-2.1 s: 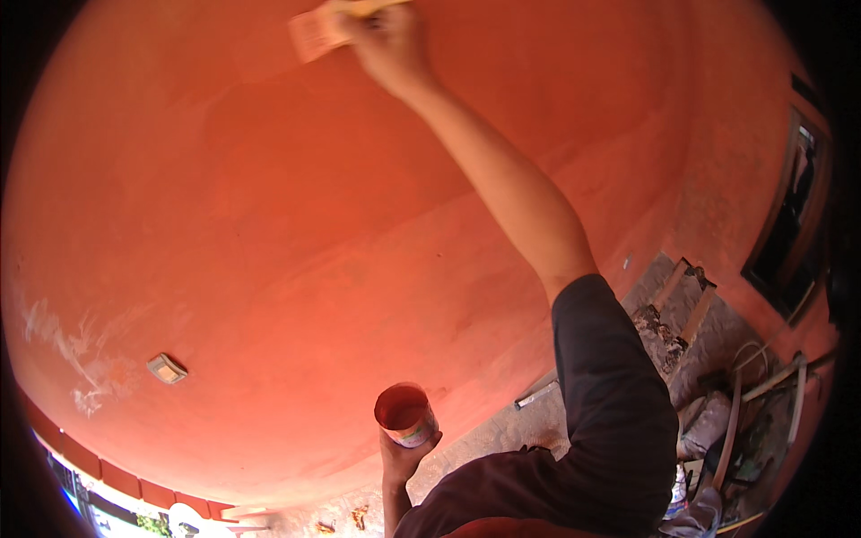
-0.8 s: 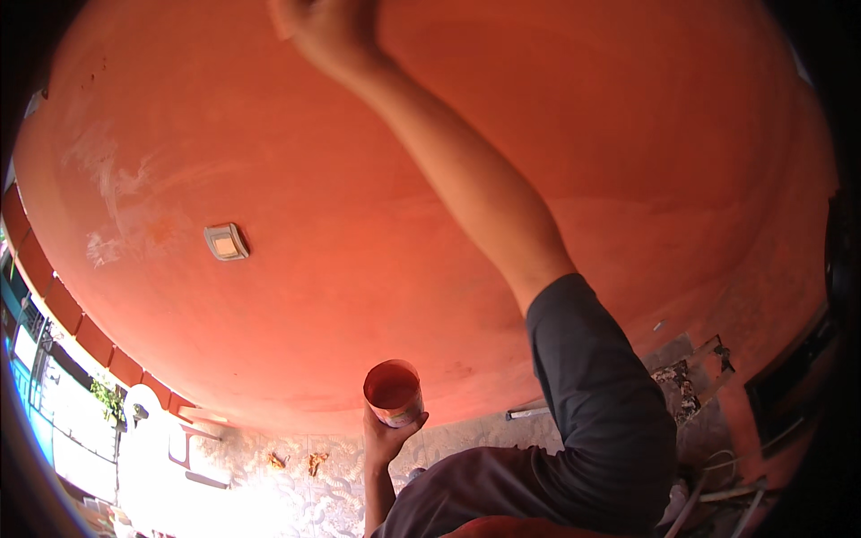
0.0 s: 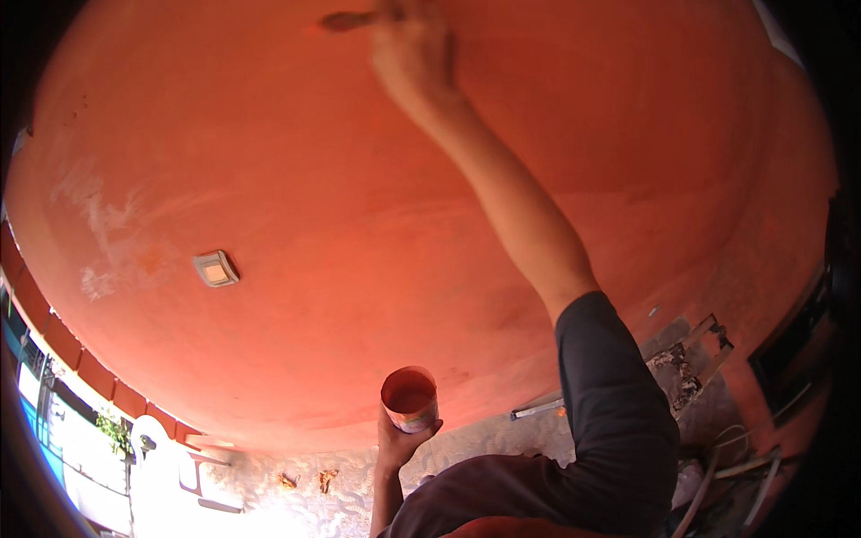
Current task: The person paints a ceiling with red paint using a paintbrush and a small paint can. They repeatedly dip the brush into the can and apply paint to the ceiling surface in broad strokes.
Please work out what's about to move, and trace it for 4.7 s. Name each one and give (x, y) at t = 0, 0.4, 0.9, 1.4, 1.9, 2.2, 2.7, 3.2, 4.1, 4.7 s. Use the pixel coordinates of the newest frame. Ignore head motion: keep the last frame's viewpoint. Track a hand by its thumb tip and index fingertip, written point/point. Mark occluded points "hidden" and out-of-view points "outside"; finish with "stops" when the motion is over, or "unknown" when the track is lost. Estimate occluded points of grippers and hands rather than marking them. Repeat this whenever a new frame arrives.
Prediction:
wooden paintbrush with orange tip: (369, 19) (248, 33) (221, 13) outside outside outside outside outside (639, 61) (244, 118)
small paint can: (410, 398) (394, 408) (397, 404) (392, 407) (393, 405) (399, 403) (409, 399) (410, 401) (421, 401) (407, 406)
left hand: (438, 421)/(410, 390) (429, 425)/(399, 397) (427, 428)/(394, 393) (424, 431)/(390, 399) (422, 427)/(394, 396) (429, 429)/(397, 395) (437, 423)/(412, 391) (438, 424)/(415, 392) (449, 429)/(424, 390) (439, 431)/(410, 398)
right hand: (382, 22)/(383, 12) outside outside (202, 9)/(194, 11) outside outside outside outside (619, 47)/(626, 46) (266, 108)/(259, 95)

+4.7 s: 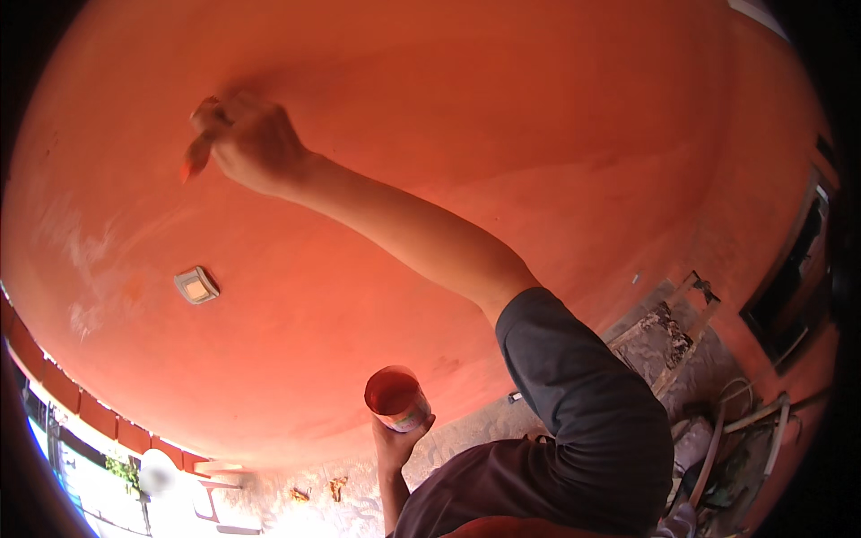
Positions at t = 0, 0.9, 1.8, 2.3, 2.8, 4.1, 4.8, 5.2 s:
wooden paintbrush with orange tip: (203, 137) (467, 56) (585, 138) (430, 309) (504, 334) (445, 390) (439, 394) (436, 397)
small paint can: (397, 398) (398, 391) (403, 391) (406, 399) (438, 403) (445, 417) stops
left hand: (433, 418)/(399, 390) (431, 414)/(401, 382) (436, 414)/(410, 383) (437, 421)/(403, 388) (455, 426)/(419, 384) (462, 436)/(436, 399) (460, 433)/(430, 391) (459, 433)/(429, 393)
right hand: (222, 125)/(214, 114) (466, 63)/(463, 57) (566, 129)/(567, 125) (419, 314)/(416, 297) (496, 335)/(494, 327) (447, 396)/(450, 390) (439, 397)/(436, 389) (437, 402)/(436, 394)

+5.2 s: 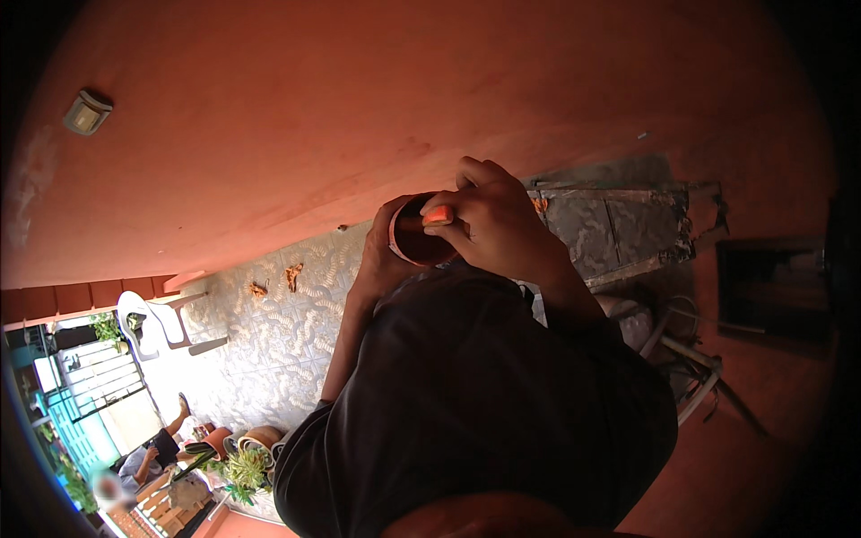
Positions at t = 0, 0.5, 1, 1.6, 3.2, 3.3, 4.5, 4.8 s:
wooden paintbrush with orange tip: (430, 219) (427, 212) (435, 210) (438, 202) (458, 209) (457, 206) (433, 185) (442, 162)
small paint can: (422, 231) (420, 227) (419, 211) (418, 196) (424, 192) (424, 191) (412, 178) (413, 185)
left hand: (444, 260)/(413, 198) (444, 255)/(413, 194) (439, 252)/(417, 191) (438, 239)/(412, 177) (446, 232)/(406, 174) (446, 231)/(406, 173) (428, 222)/(387, 162) (429, 226)/(391, 164)
right hand: (432, 225)/(431, 215) (427, 219)/(425, 206) (448, 217)/(438, 207) (454, 208)/(436, 194) (465, 224)/(458, 204) (465, 224)/(457, 204) (440, 193)/(431, 179) (444, 176)/(439, 153)

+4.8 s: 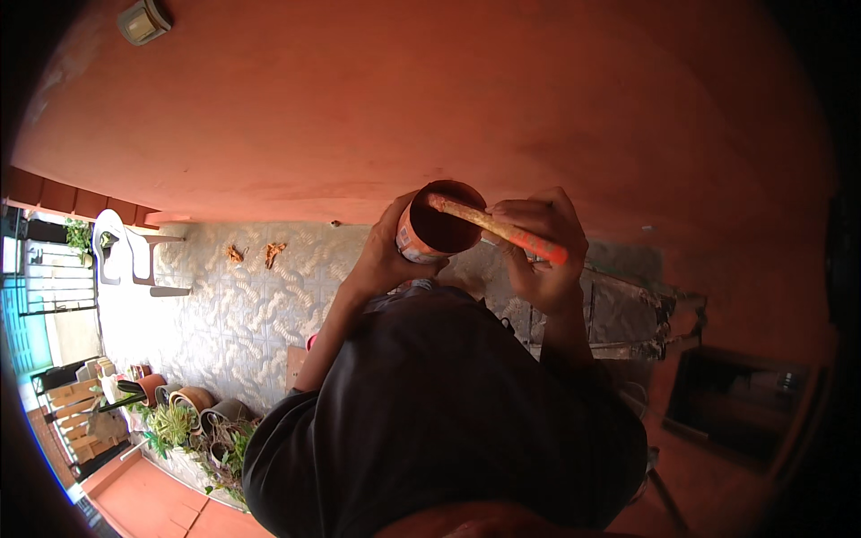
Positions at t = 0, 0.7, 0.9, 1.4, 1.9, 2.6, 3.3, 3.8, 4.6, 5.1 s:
wooden paintbrush with orange tip: (488, 223) (478, 244) (477, 246) (519, 198) (524, 158) hidden hidden hidden hidden hidden
small paint can: (440, 222) (441, 226) (441, 225) (444, 225) (441, 217) (420, 210) (438, 197) (459, 167) (459, 182) (458, 184)
left hand: (442, 266)/(426, 194) (447, 272)/(437, 208) (447, 271)/(435, 206) (449, 269)/(436, 197) (451, 258)/(432, 190) (448, 251)/(422, 191) (465, 250)/(434, 180) (497, 233)/(467, 152) (506, 240)/(471, 164) (491, 242)/(463, 171)
right hand: (484, 236)/(491, 216) (479, 250)/(480, 234) (473, 255)/(477, 235) (526, 202)/(539, 181) (551, 152)/(553, 142) unknown

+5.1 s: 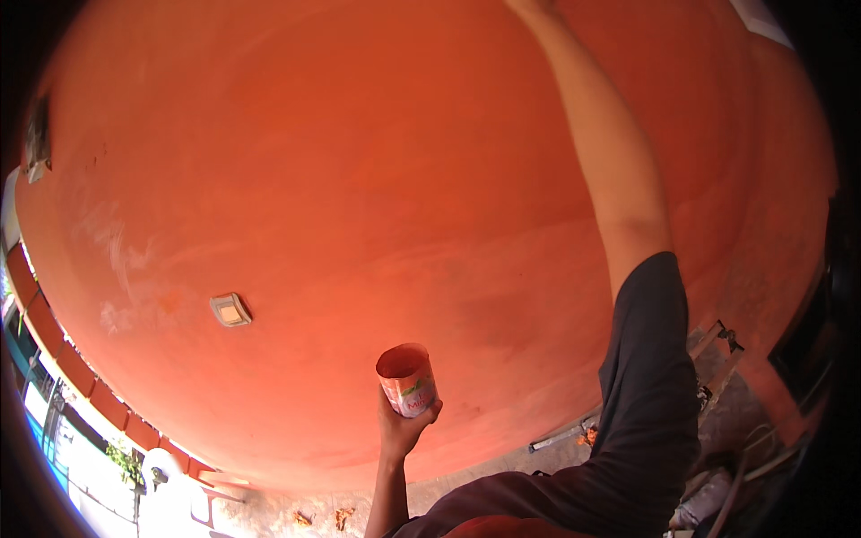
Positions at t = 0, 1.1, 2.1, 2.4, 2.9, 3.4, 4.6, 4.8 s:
wooden paintbrush with orange tip: hidden outside hidden hidden hidden hidden hidden (136, 84)
small paint can: (408, 379) (393, 388) (385, 399) (396, 392) (397, 389) (388, 406) (386, 411) (382, 413)
left hand: (440, 403)/(411, 373) (426, 410)/(393, 384) (425, 418)/(388, 391) (429, 414)/(393, 388) (428, 412)/(399, 386) (418, 423)/(385, 401) (423, 424)/(386, 406) (417, 427)/(380, 412)
right hand: outside outside outside outside outside outside outside (166, 52)/(172, 38)

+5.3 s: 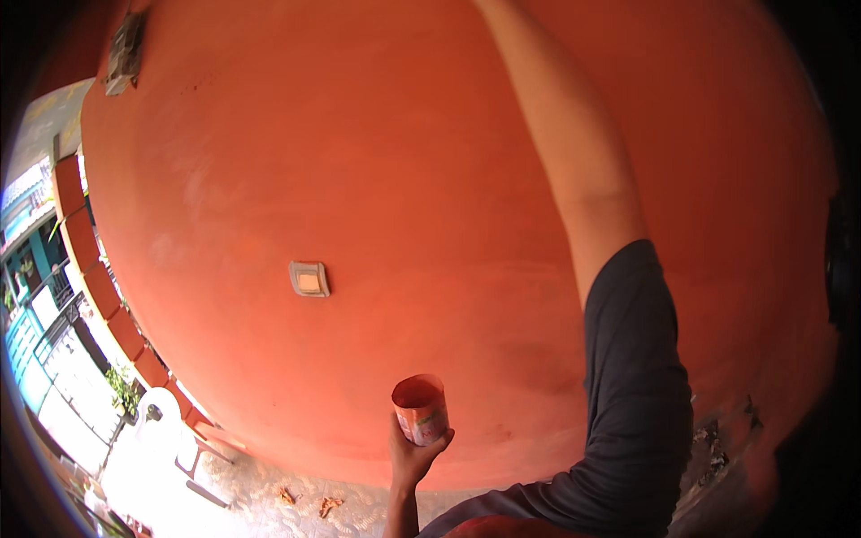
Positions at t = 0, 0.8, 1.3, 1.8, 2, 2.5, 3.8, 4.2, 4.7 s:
wooden paintbrush with orange tip: hidden hidden (381, 31) (681, 76) (608, 58) (292, 98) (318, 136) (554, 97) (602, 106)
small paint can: (421, 409) (435, 410) (437, 406) (443, 404) (440, 406) (437, 405) (441, 405) (439, 407) (436, 411)
left hand: (453, 430)/(419, 406) (460, 432)/(430, 408) (461, 431)/(431, 404) (466, 427)/(441, 398) (464, 429)/(438, 401) (463, 429)/(436, 401) (464, 428)/(437, 402) (460, 430)/(434, 403) (457, 435)/(427, 408)
right hand: outside (361, 10)/(377, 9) outside (678, 66)/(669, 70) (602, 41)/(600, 39) (311, 100)/(308, 101) (336, 126)/(330, 128) (544, 89)/(547, 81) (589, 108)/(600, 103)

